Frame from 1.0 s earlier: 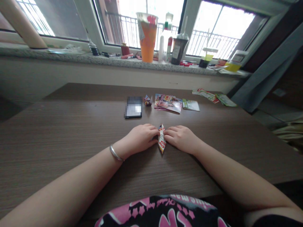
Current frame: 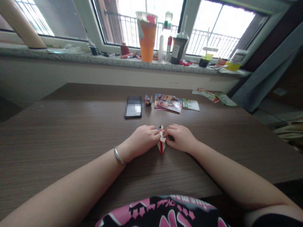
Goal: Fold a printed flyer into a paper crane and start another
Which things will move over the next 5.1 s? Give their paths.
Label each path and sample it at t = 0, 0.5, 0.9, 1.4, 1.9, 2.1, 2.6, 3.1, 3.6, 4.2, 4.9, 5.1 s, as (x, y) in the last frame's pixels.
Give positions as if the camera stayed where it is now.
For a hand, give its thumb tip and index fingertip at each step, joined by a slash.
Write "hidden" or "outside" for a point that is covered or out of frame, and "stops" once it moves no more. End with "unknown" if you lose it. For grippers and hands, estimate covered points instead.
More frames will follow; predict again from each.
left hand: (159, 139)/(157, 140) (159, 137)/(156, 139) (159, 138)/(157, 138) (160, 137)/(158, 138) (159, 136)/(156, 137) (159, 134)/(156, 134) (158, 134)/(154, 133) (159, 133)/(159, 131) (159, 134)/(159, 134) (158, 133)/(158, 131) (159, 133)/(158, 132) (159, 134)/(157, 134)
right hand: (167, 139)/(165, 139) (164, 139)/(165, 138) (165, 138)/(164, 138) (164, 137)/(166, 139) (163, 135)/(166, 137) (163, 134)/(166, 137) (163, 133)/(165, 134) (162, 132)/(166, 135) (162, 132)/(166, 133) (161, 133)/(161, 131) (161, 133)/(159, 128) (162, 133)/(161, 127)

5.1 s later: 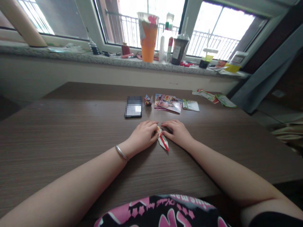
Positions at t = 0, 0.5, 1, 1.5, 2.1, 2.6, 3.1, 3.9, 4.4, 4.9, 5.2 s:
left hand: (159, 134)/(157, 133) (159, 135)/(158, 130) (159, 135)/(158, 131) (158, 133)/(157, 134) (159, 137)/(160, 135) (159, 140)/(160, 141) (160, 140)/(161, 142) (157, 134)/(156, 136) (158, 134)/(157, 135) stops
right hand: (162, 132)/(161, 127) (160, 135)/(160, 132) (161, 135)/(162, 134) (161, 135)/(162, 135) (164, 136)/(164, 135) (166, 137)/(165, 139) (166, 134)/(163, 134) (165, 135)/(162, 136) (167, 135)/(162, 136) (165, 137)/(161, 136) (165, 135)/(160, 134)

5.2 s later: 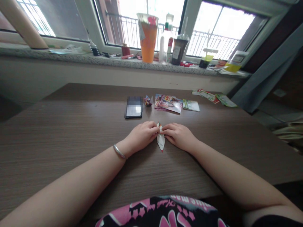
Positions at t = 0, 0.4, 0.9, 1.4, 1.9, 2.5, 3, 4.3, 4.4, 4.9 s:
folded red and white printed flyer: (160, 137) (160, 136) (160, 136) (161, 134) (161, 133) (161, 133) (161, 131) stops

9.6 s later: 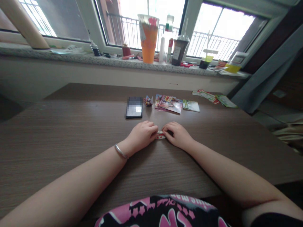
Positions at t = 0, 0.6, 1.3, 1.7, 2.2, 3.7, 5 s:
left hand: (157, 133)/(154, 135) (157, 133)/(154, 135) (158, 135)/(155, 135) (157, 134)/(154, 135) (157, 134)/(154, 137) (160, 135)/(161, 136) (159, 133)/(158, 135)

